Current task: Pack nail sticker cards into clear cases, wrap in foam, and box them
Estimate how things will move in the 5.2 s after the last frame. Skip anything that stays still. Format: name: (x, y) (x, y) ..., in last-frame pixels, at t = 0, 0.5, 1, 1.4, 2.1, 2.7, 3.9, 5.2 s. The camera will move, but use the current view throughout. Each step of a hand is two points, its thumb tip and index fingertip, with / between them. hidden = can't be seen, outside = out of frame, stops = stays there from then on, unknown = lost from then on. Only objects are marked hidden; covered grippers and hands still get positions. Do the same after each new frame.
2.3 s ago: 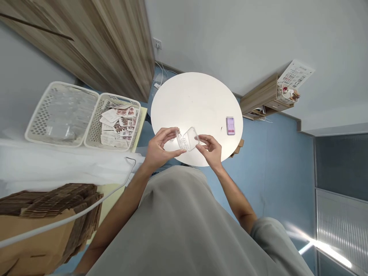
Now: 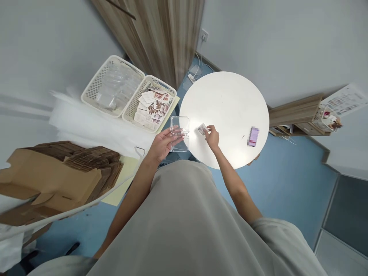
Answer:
clear plastic hinged case: (180, 133) (201, 131) (203, 133) (202, 135) (200, 139) (197, 142) (198, 134) (190, 133)
nail sticker card: (201, 130) (225, 124) (203, 141) (200, 146) (199, 148) (197, 144) (198, 134) (190, 133)
left hand: (179, 135)/(179, 127) (201, 131)/(202, 126) (201, 130)/(203, 127) (199, 132)/(202, 130) (197, 139)/(201, 134) (190, 127)/(197, 126) (196, 136)/(191, 131) (139, 149)/(129, 145)
right hand: (206, 129)/(207, 128) (228, 126)/(231, 125) (207, 140)/(208, 138) (202, 143)/(201, 139) (211, 122)/(207, 129) (207, 142)/(205, 138) (202, 137)/(201, 145) (155, 143)/(154, 141)

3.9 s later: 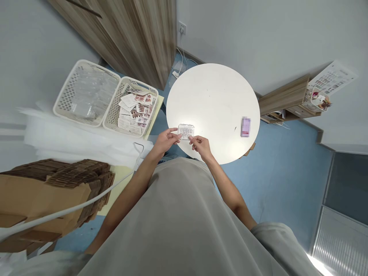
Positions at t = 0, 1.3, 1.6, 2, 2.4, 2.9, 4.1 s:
white foam sheet: hidden hidden (114, 156) (116, 152) (103, 163) (158, 141) (201, 136)
left hand: (183, 134)/(179, 130) (127, 157)/(115, 154) (115, 156)/(103, 154) (116, 153)/(114, 151) (95, 160)/(99, 160) (151, 133)/(157, 129) (189, 132)/(186, 124)
right hand: (189, 135)/(191, 143) (143, 148)/(142, 146) (118, 156)/(116, 156) (118, 157)/(116, 152) (103, 155)/(108, 145) (164, 130)/(171, 133) (216, 132)/(217, 135)

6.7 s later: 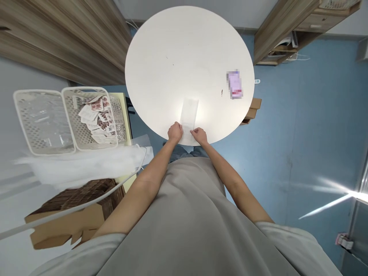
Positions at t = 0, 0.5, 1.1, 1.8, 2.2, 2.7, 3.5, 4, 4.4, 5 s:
white foam sheet: (189, 121) (189, 121) (190, 120) (187, 115) (186, 113) (187, 116) (184, 115) (186, 118) (177, 117) (152, 116)
left hand: (180, 126)/(181, 127) (186, 126)/(186, 120) (187, 138)/(193, 128) (183, 121)/(183, 123) (185, 120)/(186, 114) (189, 130)/(189, 117) (183, 118)/(182, 121) (186, 123)/(181, 121) (174, 124)/(172, 121) (151, 123)/(150, 120)
right hand: (191, 130)/(193, 132) (194, 129)/(196, 131) (200, 131)/(195, 128) (194, 120)/(195, 122) (193, 121)/(188, 120) (194, 127)/(188, 122) (190, 112)/(186, 112) (190, 123)/(192, 121) (180, 123)/(183, 121) (158, 122)/(161, 120)

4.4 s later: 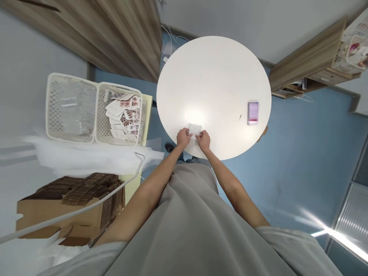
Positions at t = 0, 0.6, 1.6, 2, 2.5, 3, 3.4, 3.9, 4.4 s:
white foam sheet: (195, 130) (173, 124) stops
brown cardboard mailer box: hidden hidden (58, 221) (58, 221) (59, 224) (34, 254) outside (137, 175) (211, 131)
left hand: (190, 134)/(189, 132) (170, 129)/(169, 126) (142, 175)/(138, 171) (105, 212)/(99, 209) (93, 216)/(103, 208) (70, 245)/(77, 230) outside (153, 187)/(165, 180) (200, 144)/(209, 139)
right hand: (196, 135)/(199, 134) (177, 130)/(179, 129) (167, 152)/(170, 148) (124, 193)/(128, 187) (112, 213)/(108, 207) (115, 215)/(113, 206) outside/(34, 261) (199, 168)/(205, 170) (231, 139)/(228, 144)

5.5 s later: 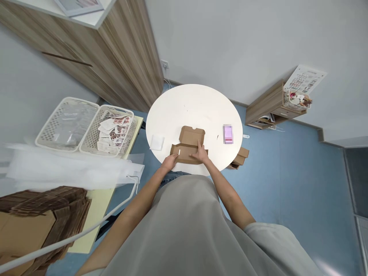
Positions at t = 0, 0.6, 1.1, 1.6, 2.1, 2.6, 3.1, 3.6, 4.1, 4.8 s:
white foam sheet: (157, 143) (157, 143) (157, 143) (157, 143) (157, 143) (157, 143) (157, 143) (157, 143) (157, 143) (173, 150)
left hand: (181, 158)/(181, 156) (176, 156)/(179, 152) (173, 154)/(173, 153) (179, 154)/(178, 154) (177, 155)/(177, 155) (178, 155)/(179, 154) (177, 155)/(179, 153) (179, 156)/(180, 155) (159, 146)/(150, 144) (170, 152)/(168, 148)
right hand: (190, 155)/(199, 139) (190, 161)/(195, 144) (190, 161)/(194, 144) (188, 163)/(194, 145) (189, 162)/(193, 145) (207, 158)/(207, 159) (199, 154)/(199, 155) (200, 156)/(201, 157) (204, 159)/(205, 165) (196, 156)/(198, 149)

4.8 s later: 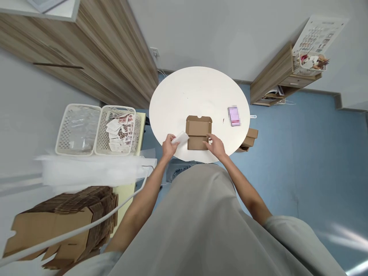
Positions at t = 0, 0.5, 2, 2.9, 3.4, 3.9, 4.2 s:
white foam sheet: (180, 140) (196, 144) (198, 142) hidden hidden hidden hidden
left hand: (178, 142)/(175, 138) (193, 144)/(188, 136) (191, 126)/(186, 120) (191, 145)/(191, 135) (191, 148)/(192, 144) stops
right hand: (204, 142)/(205, 135) (199, 143)/(201, 143) (207, 127)/(210, 124) (210, 146)/(208, 136) (208, 149)/(207, 149) (210, 148)/(208, 149) (210, 149)/(209, 147)

